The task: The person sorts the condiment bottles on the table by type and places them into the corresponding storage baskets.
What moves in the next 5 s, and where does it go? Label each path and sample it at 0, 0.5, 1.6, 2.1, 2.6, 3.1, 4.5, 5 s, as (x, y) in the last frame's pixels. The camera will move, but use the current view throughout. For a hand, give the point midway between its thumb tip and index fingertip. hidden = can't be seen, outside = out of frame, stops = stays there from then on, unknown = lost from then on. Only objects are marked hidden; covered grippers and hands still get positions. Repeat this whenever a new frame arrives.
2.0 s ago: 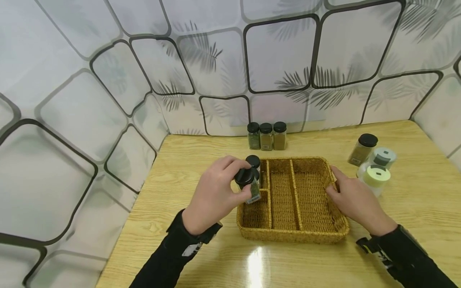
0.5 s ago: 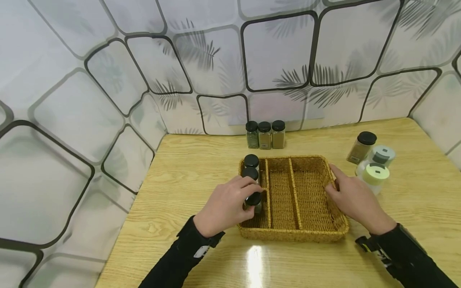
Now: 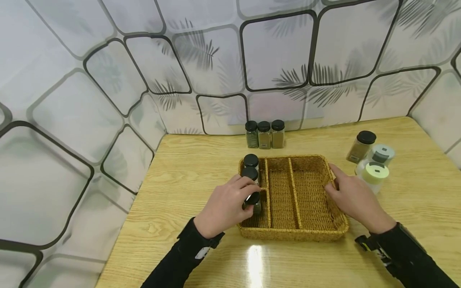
left hand: (255, 197) (255, 196) (250, 158) (245, 141) (243, 132) (245, 128) (254, 126) (252, 125)

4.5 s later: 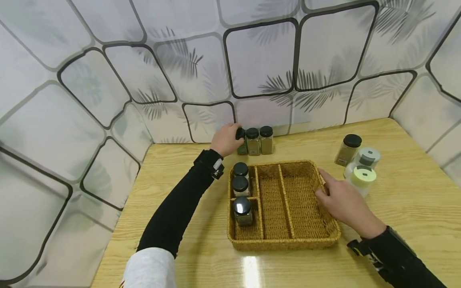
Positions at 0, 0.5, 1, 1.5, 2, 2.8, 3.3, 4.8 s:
black-lidded glass jar of green herbs: (242, 142) (240, 141) (235, 140) (230, 138) (226, 140) (226, 151) (233, 171) (244, 221)
left hand: (243, 133) (240, 132) (235, 130) (230, 128) (227, 129) (227, 138) (234, 159) (248, 214)

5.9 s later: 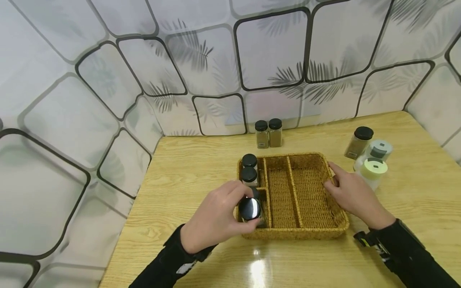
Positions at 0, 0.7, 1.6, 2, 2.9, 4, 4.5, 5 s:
left hand: (255, 209) (256, 210) (258, 214) (257, 215) (258, 215) (257, 212) (248, 196) (240, 178)

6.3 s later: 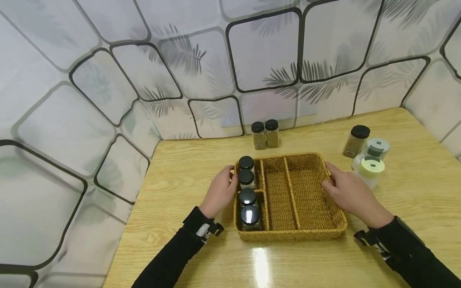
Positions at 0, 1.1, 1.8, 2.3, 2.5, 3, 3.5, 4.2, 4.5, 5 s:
right hand: (324, 169) (323, 168) (319, 162) (298, 136) (289, 129) (279, 123) (271, 123) (270, 130) (273, 128) (278, 123)

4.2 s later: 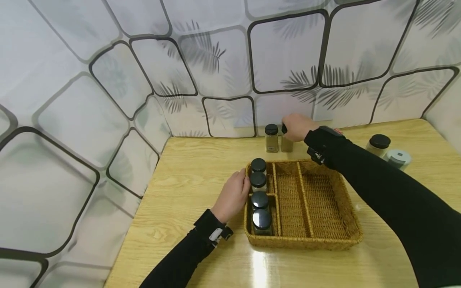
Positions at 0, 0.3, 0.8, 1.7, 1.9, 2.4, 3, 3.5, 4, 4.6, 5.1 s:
black-lidded glass jar of tan spice powder: (287, 138) (290, 137) (295, 132) (299, 132) (298, 136) (294, 149) (292, 164) (289, 173) (288, 179) stops
right hand: (284, 133) (289, 131) (294, 127) (297, 126) (295, 129) (293, 143) (290, 158) (287, 169) (286, 175) stops

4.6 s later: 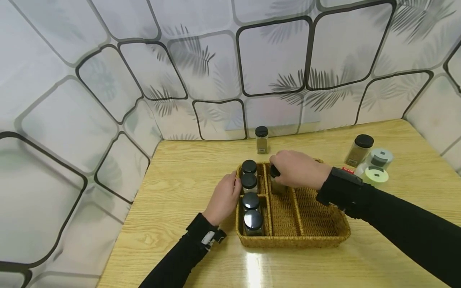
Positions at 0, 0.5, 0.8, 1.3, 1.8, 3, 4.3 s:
right hand: (275, 176) (275, 175) (275, 174) (274, 174) (272, 173) (261, 132) (256, 135)

